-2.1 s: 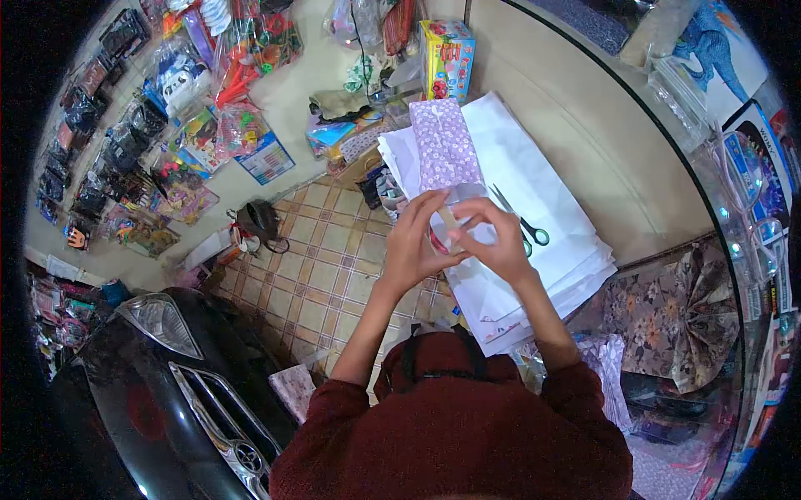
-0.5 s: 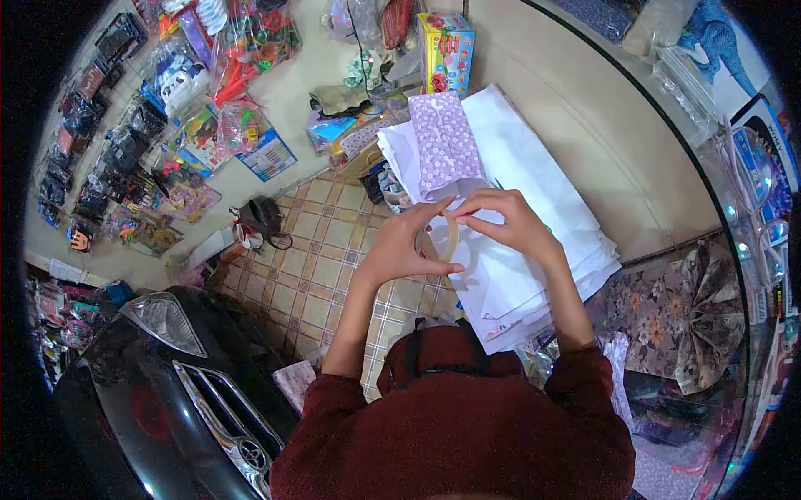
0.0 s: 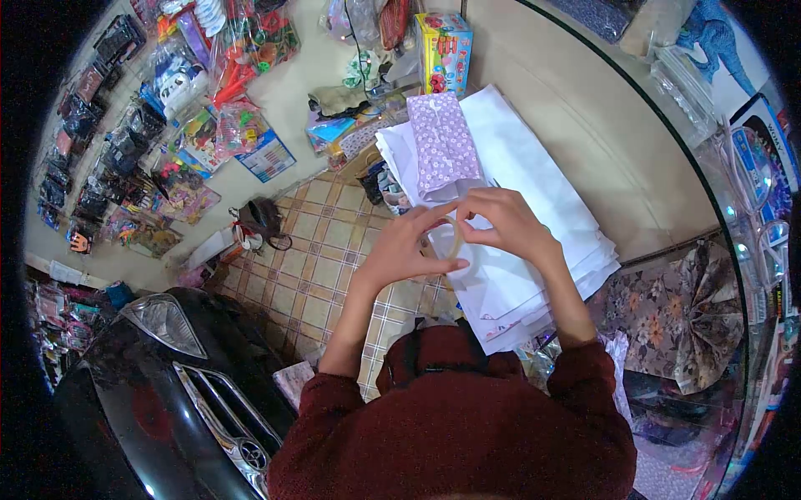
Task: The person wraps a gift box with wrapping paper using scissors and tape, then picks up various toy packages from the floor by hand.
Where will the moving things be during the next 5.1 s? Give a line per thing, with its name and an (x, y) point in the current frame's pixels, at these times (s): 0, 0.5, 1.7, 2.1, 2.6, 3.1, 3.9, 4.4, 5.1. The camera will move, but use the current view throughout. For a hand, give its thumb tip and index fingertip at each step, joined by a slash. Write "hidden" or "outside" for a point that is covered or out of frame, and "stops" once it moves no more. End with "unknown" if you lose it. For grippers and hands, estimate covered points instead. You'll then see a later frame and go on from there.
roll of clear tape: (443, 236) (452, 231) (480, 217) (489, 217) (488, 228) (483, 218) stops
scissors with black and green handles: (520, 215) (520, 215) (520, 215) (520, 215) (520, 215) (518, 217) (458, 277) (456, 269) (458, 277)
strip of clear tape: hidden hidden hidden (399, 197) (375, 221) hidden hidden (390, 241) (397, 231)
left hand: (461, 267)/(451, 215) (468, 248)/(465, 216) (423, 187)/(427, 178) (383, 190)/(388, 181) (363, 212)/(364, 203) (353, 239)/(376, 222) (355, 251)/(377, 231) (361, 256)/(383, 238) (381, 239)/(390, 229)
right hand: (470, 231)/(471, 222) (479, 236)/(483, 219) (480, 231)/(489, 246) (484, 225)/(494, 235) (477, 233)/(491, 234) (532, 238)/(538, 220) (476, 300)/(447, 293) (466, 279)/(441, 291) (468, 288)/(450, 300)

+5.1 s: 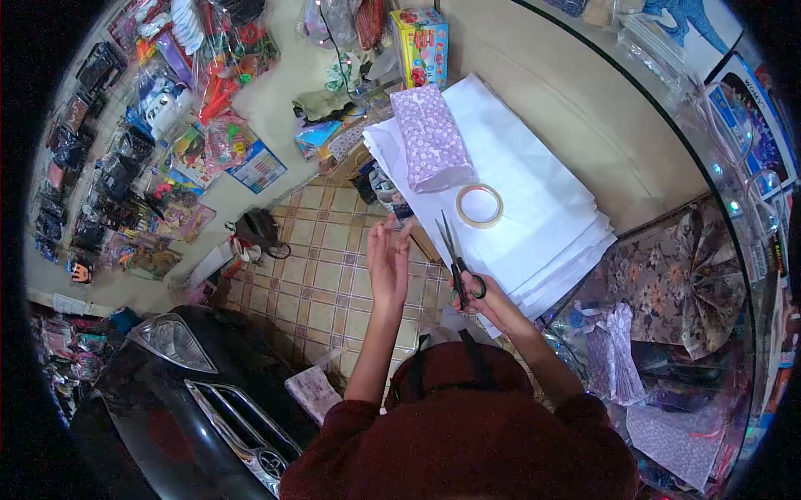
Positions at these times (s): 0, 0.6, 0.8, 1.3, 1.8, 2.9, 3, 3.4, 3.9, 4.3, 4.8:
scissors with black and green handles: (456, 261) (456, 258) (454, 257) (454, 256) (467, 223) (481, 203) (472, 199) (386, 247) (318, 266) (278, 285) (269, 298)
strip of clear tape: (392, 224) (388, 197) (387, 196) (385, 186) (424, 218) (416, 215) (400, 215) (369, 245) (305, 272) (272, 303) (249, 311)
left hand: (377, 233)/(384, 223) (380, 207)/(389, 197) (380, 204)/(389, 194) (366, 186)/(376, 178) (451, 230)/(427, 207) (433, 212)/(415, 212) (400, 210)/(398, 215) (341, 229)/(349, 232) (276, 276)/(282, 252) (272, 320)/(246, 276) (269, 332)/(235, 290)
right hand: (467, 272)/(450, 286) (456, 280)/(452, 285) (457, 281)/(452, 283) (467, 270)/(451, 283) (503, 217)/(454, 244) (520, 206)/(467, 223) (496, 215)/(457, 225) (391, 279)/(390, 243) (325, 293)/(333, 276) (296, 301)/(299, 285) (291, 320)/(292, 295)

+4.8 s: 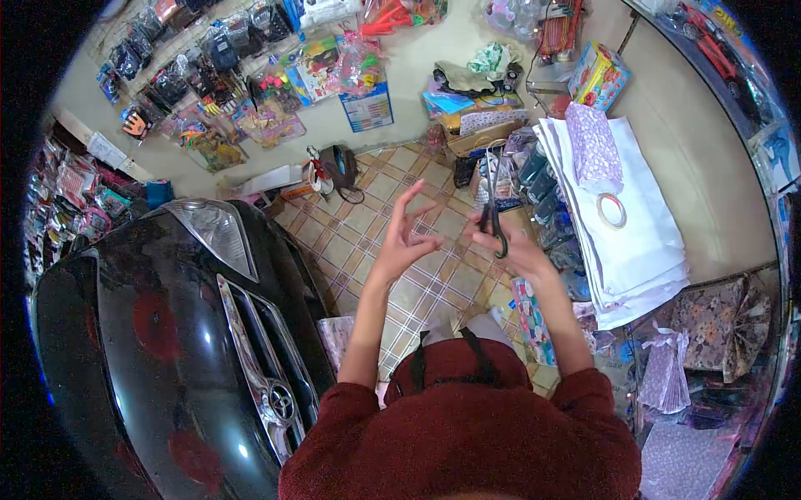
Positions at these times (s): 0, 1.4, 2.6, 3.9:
scissors with black and green handles: (491, 204) (558, 237) (636, 229) (578, 245)
strip of clear tape: (429, 212) (513, 197) hidden (355, 301)
left hand: (442, 243)/(422, 184) (515, 215)/(525, 195) (547, 165)/(559, 167) (343, 308)/(356, 298)
right hand: (476, 239)/(472, 218) (561, 269)/(561, 254) (643, 259)/(650, 234) (360, 297)/(361, 293)

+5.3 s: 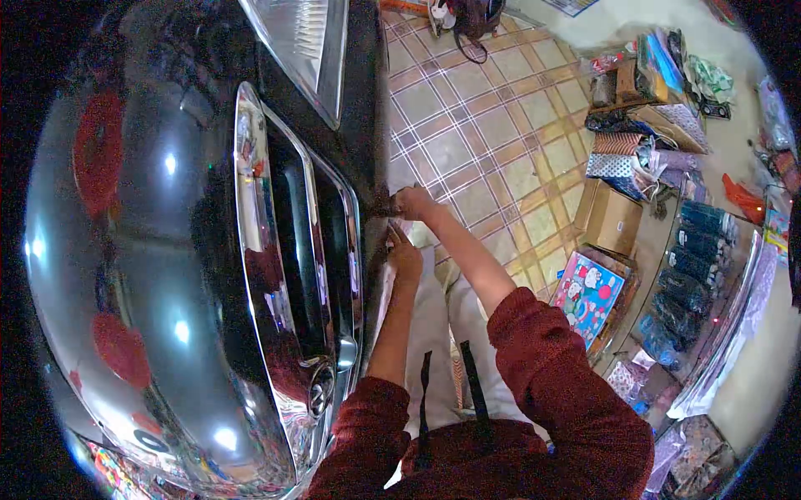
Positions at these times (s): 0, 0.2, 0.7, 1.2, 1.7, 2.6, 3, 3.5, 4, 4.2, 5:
strip of clear tape: hidden hidden hidden hidden hidden hidden (508, 358) (485, 381) (436, 378) (404, 380) hidden
left hand: (411, 245)/(390, 222) (408, 249)/(391, 223) (408, 246)/(389, 222) (409, 228)/(395, 219) (415, 242)/(390, 223) (428, 274)/(465, 247) (510, 355)/(515, 313) (483, 391)/(480, 379) (431, 381)/(430, 375) (400, 382)/(400, 377) (359, 354)/(360, 344)
right hand: (398, 213)/(397, 207) (395, 213)/(391, 209) (392, 201)/(386, 193) (400, 221)/(403, 206) (404, 224)/(395, 210) (491, 270)/(460, 289) (516, 354)/(506, 347) (490, 381)/(485, 376) (440, 373)/(439, 369) (407, 377)/(405, 375) (368, 363)/(368, 361)

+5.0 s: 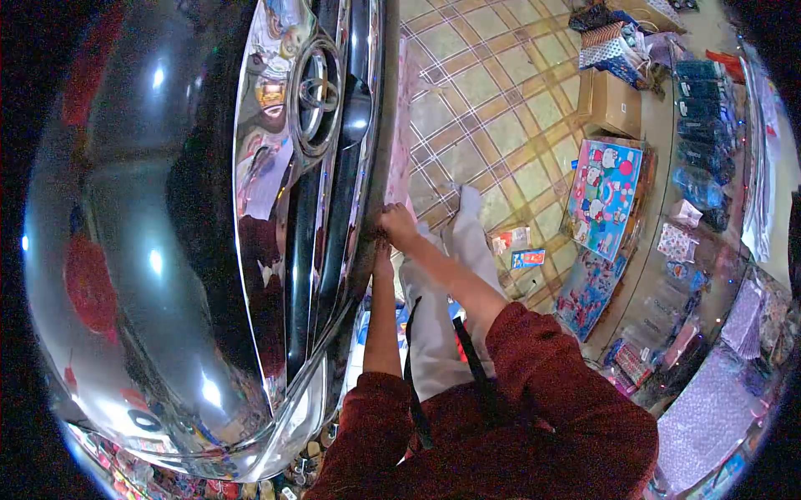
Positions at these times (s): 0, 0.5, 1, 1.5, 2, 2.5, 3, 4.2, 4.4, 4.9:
brown paper gift bag with red stripes: hidden hidden hidden hidden hidden (515, 306) (517, 307) (522, 217) (498, 212) (511, 221)
left hand: (368, 236)/(369, 229) (368, 234)/(369, 228) (381, 221)/(387, 220) (385, 223)/(394, 227) (379, 252)/(389, 253) (401, 272)/(405, 273) (444, 271)/(442, 272) (488, 285)/(484, 276) (469, 272)/(463, 261) (480, 245)/(462, 223)
right hand: (381, 230)/(380, 227) (380, 221)/(379, 213) (385, 221)/(383, 212) (386, 218)/(395, 207) (467, 239)/(478, 243) (514, 285)/(513, 283) (525, 311)/(523, 309) (520, 251)/(519, 239) (482, 236)/(480, 225) (527, 269)/(519, 263)

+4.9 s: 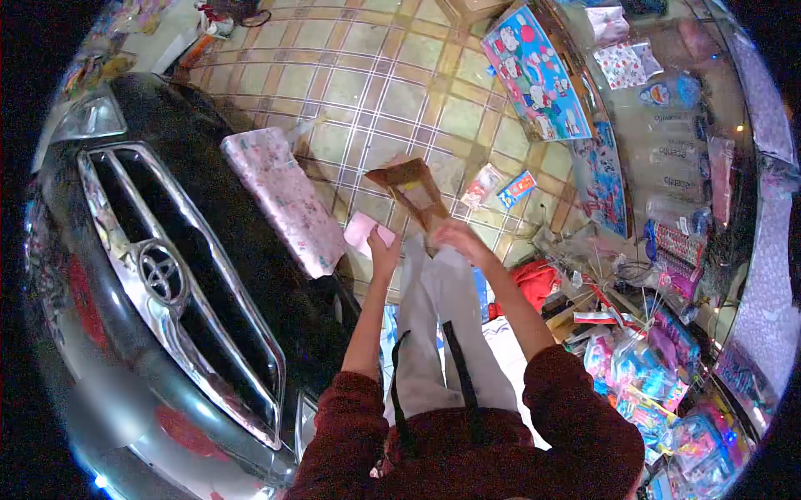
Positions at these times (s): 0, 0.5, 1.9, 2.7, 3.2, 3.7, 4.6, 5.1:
brown paper gift bag with red stripes: (411, 191) (419, 179) (401, 177) stops
pink toy box with clear window: (481, 186) (481, 186) (446, 174) (460, 178) (463, 191) (490, 193) (447, 242) (381, 269)
small blue and orange toy package: (516, 190) (516, 190) (516, 190) (508, 185) (522, 149) hidden hidden hidden
left hand: (400, 233)/(376, 224) (411, 192)/(408, 195) (498, 164)/(467, 146) (495, 153)/(483, 154) (509, 173)/(499, 164) (552, 201)/(518, 163) (464, 280)/(467, 261) (372, 292)/(382, 279)
right hand: (444, 230)/(437, 228) (464, 217)/(470, 211) (513, 196)/(511, 185) (494, 181)/(507, 183) (539, 174)/(519, 169) (571, 220)/(557, 185) (544, 252)/(521, 249) (482, 273)/(486, 266)

